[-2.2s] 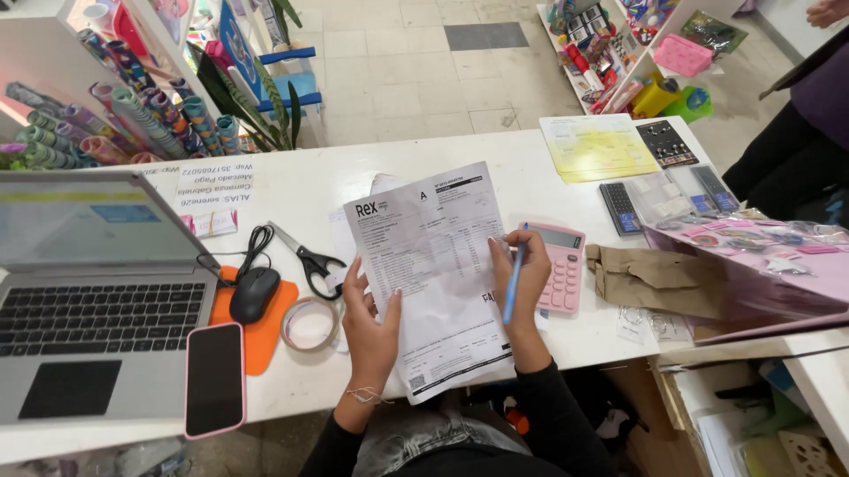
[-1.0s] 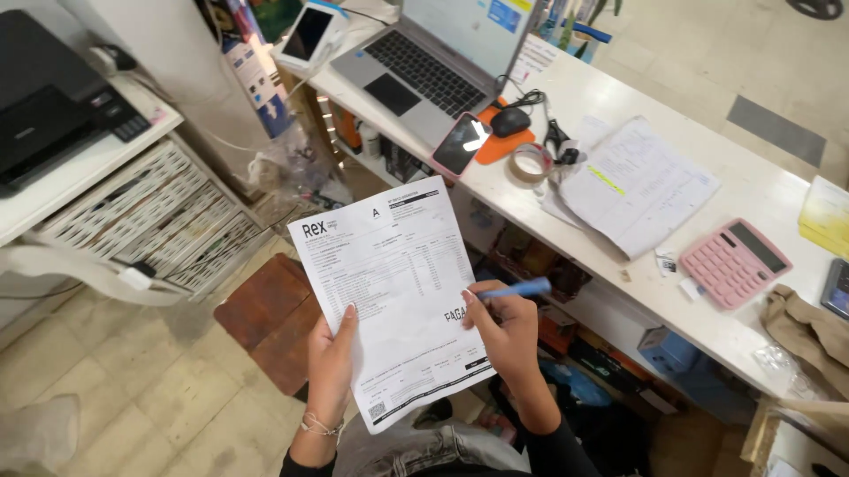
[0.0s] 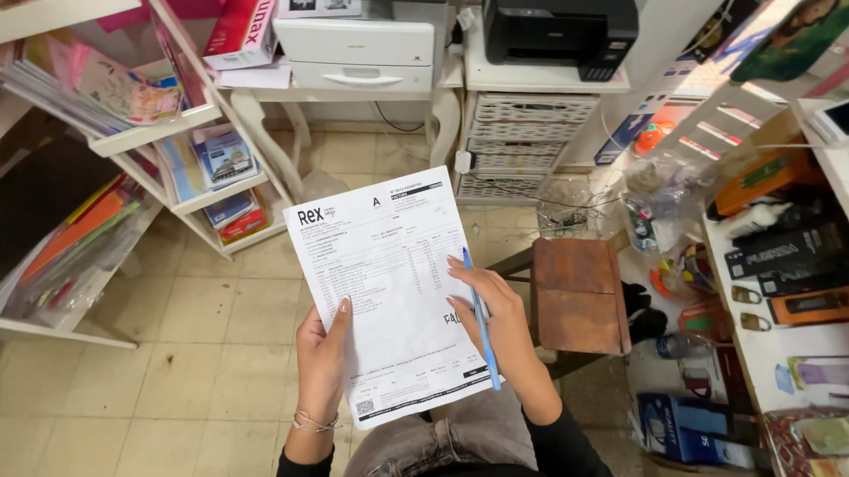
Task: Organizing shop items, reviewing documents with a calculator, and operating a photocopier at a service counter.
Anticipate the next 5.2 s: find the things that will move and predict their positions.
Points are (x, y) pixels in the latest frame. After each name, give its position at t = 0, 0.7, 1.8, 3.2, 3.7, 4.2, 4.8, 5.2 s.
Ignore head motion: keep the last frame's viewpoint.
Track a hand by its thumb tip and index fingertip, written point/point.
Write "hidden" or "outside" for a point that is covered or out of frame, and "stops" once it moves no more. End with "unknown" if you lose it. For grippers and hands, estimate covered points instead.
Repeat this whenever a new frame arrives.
printed Rex invoice: (394, 294) (338, 124) outside outside outside outside outside outside
blue ballpoint pen: (482, 321) (405, 118) outside outside outside outside outside outside
left hand: (346, 304)/(350, 288) (306, 135)/(301, 129) outside outside outside outside outside outside
right hand: (451, 300)/(450, 272) (382, 110)/(375, 89) outside outside outside outside outside outside

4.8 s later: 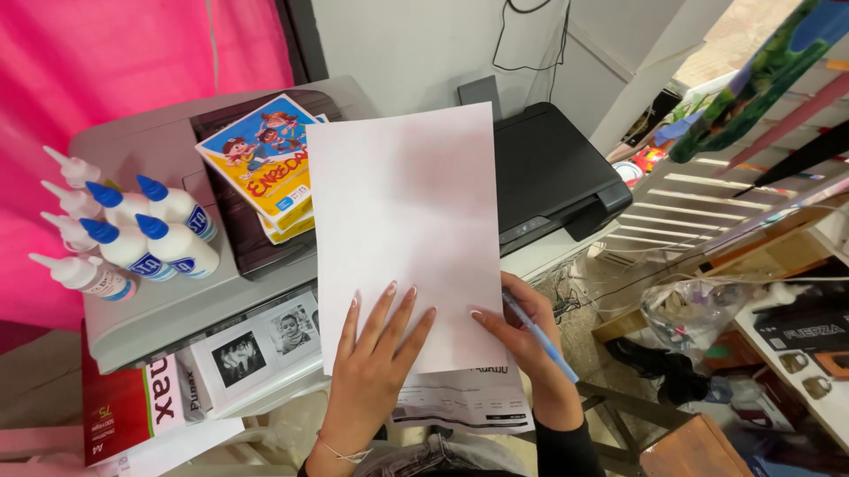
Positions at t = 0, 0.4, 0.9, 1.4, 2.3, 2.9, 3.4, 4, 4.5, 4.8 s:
printed Rex invoice: (464, 397) (476, 421) outside outside outside outside (220, 386) (232, 356) (260, 365) (260, 365)
blue ballpoint pen: (540, 337) (560, 353) (420, 443) outside outside outside (283, 365) (254, 442) (286, 435) (319, 432)
blank white paper sheet: (406, 238) (404, 248) (233, 465) outside (109, 430) (113, 431) (125, 425) (132, 420) (156, 397) (172, 396)
photocopier paper tray: hidden hidden hidden hidden hidden hidden hidden hidden (317, 376) (339, 367)
left hand: (398, 335)/(433, 307) (417, 366)/(425, 359) outside outside (134, 474)/(128, 441) outside/(110, 449) outside/(111, 456) outside/(120, 447) (180, 456)/(191, 420) (205, 439)/(213, 403)
right hand: (475, 313)/(477, 276) (481, 335)/(481, 320) (370, 465)/(332, 407) outside (215, 471)/(211, 452) (244, 460)/(239, 444) (291, 346)/(286, 339) (255, 422)/(244, 412) (273, 405)/(284, 412) (311, 417)/(317, 395)

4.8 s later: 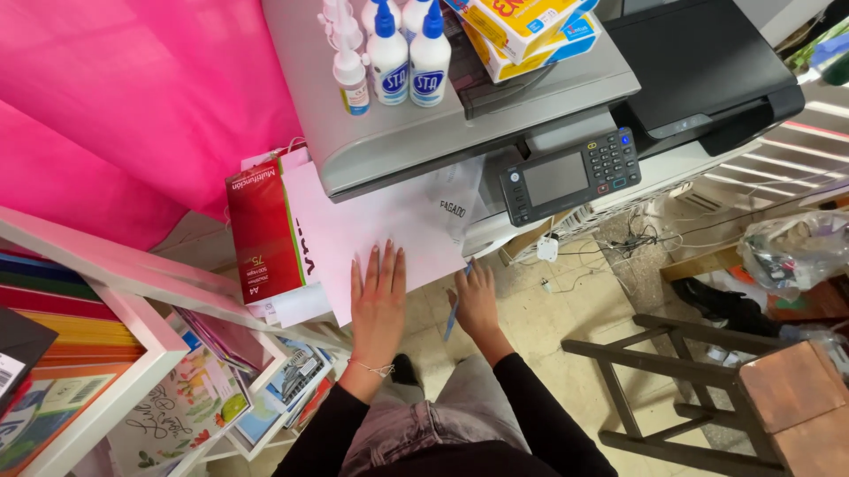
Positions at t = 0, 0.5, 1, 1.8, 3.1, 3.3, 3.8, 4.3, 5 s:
blue ballpoint pen: (456, 305) (460, 297) (493, 375) (539, 393) (529, 314) (525, 313) (520, 311) (549, 341) (526, 349)
blank white paper sheet: (375, 236) (398, 237) (405, 241) (518, 297) (508, 370) (498, 363) (491, 365) (499, 343) (477, 312)
photocopier paper tray: (484, 246) (469, 255) (479, 309) (536, 331) (485, 354) stops
left hand: (392, 283)/(402, 251) (413, 261)/(428, 231) (426, 270)/(434, 244) (523, 362)/(538, 353) (505, 405)/(520, 385) (488, 403)/(506, 382) (491, 402)/(505, 380) (504, 387)/(514, 364) (411, 354)/(401, 346)
right hand: (447, 292)/(457, 271) (454, 301)/(459, 269) (489, 361)/(491, 351) (521, 362)/(537, 359) (516, 337)/(521, 295) (518, 333)/(521, 290) (515, 332)/(517, 294) (538, 315)/(530, 311) (525, 327)/(517, 323)

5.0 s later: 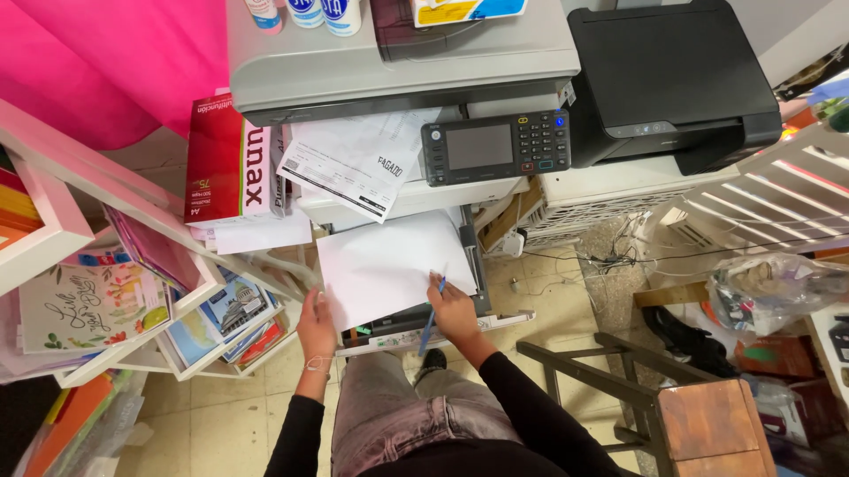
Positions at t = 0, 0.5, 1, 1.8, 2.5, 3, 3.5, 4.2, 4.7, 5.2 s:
blue ballpoint pen: (432, 311) (428, 315) (433, 297) (441, 306) (429, 297) (424, 282) (428, 256) (435, 318) (434, 307) (429, 300)
blank white paper sheet: (395, 268) (397, 255) (394, 252) (397, 254) (392, 247) (396, 243) (394, 231) (389, 223) stops
photocopier paper tray: (414, 321) (414, 321) (414, 321) (414, 321) (414, 321) (414, 321) (414, 321) (415, 316) (410, 265) (405, 265)
left hand: (321, 294)/(317, 285) (353, 283)/(337, 265) (380, 303)/(382, 279) (374, 301)/(376, 282) (371, 295)/(368, 265) (385, 271)/(379, 241) (390, 266)/(375, 232) (399, 338)/(419, 289) (391, 289)/(389, 256) (390, 304)/(402, 292)
right hand: (437, 291)/(430, 285) (427, 287)/(424, 289) (433, 284)/(432, 263) (443, 287)/(436, 276) (422, 291)/(437, 262) (412, 284)/(433, 257) (420, 255)/(438, 238) (413, 327)/(432, 296) (421, 295)/(435, 278) (419, 292)/(424, 260)

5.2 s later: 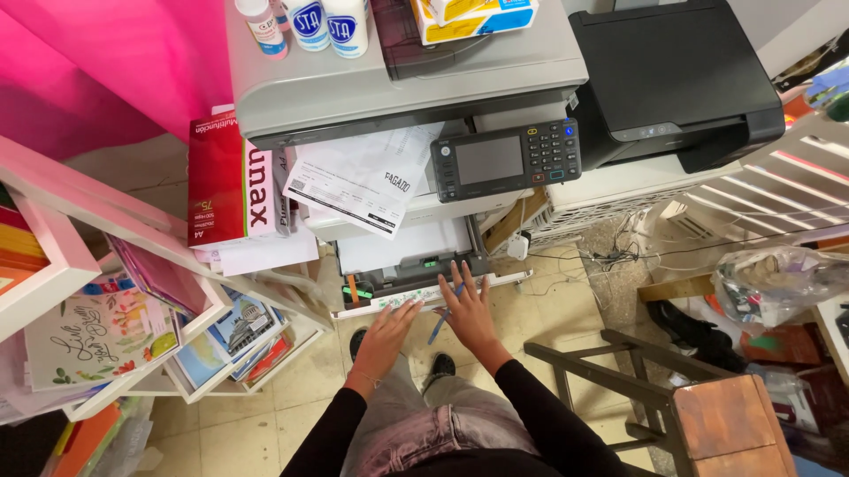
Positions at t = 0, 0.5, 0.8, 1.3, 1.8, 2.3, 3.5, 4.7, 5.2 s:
blue ballpoint pen: (444, 315) (447, 309) (443, 296) (433, 270) (540, 316) outside outside outside outside
photocopier paper tray: (415, 278) (409, 249) (409, 243) (418, 236) (428, 225) stops
left hand: (405, 321)/(416, 309) (388, 284)/(405, 266) (385, 278)/(401, 259) (392, 256)/(399, 241) (503, 308)/(535, 265) (497, 415)/(550, 378) outside outside outside
right hand: (433, 307)/(437, 275) (439, 303)/(437, 268) (438, 295)/(433, 255) (424, 269)/(430, 226) (537, 299)/(583, 281) (522, 464)/outside outside outside outside

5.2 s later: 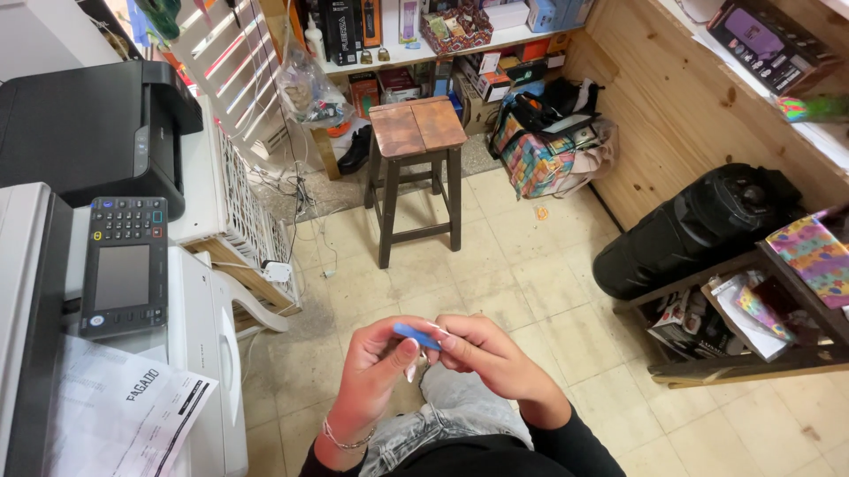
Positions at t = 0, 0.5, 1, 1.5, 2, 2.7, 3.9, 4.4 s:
blue ballpoint pen: (417, 337) (416, 317) (410, 316) (416, 322) (409, 320) (408, 322) (407, 324) (412, 329)
left hand: (416, 342)/(433, 331) (414, 318)/(430, 317) (414, 317)/(424, 318) (408, 316)/(421, 318) (400, 312)/(408, 305) (398, 313)/(404, 313) (409, 326)/(417, 321) (407, 331)/(426, 317)
right hand: (440, 336)/(438, 364) (438, 329)/(423, 339) (436, 331)/(416, 334) (436, 339)/(428, 357) (428, 337)/(422, 342) (424, 337)/(432, 352) (425, 338)/(412, 327) (432, 341)/(407, 338)

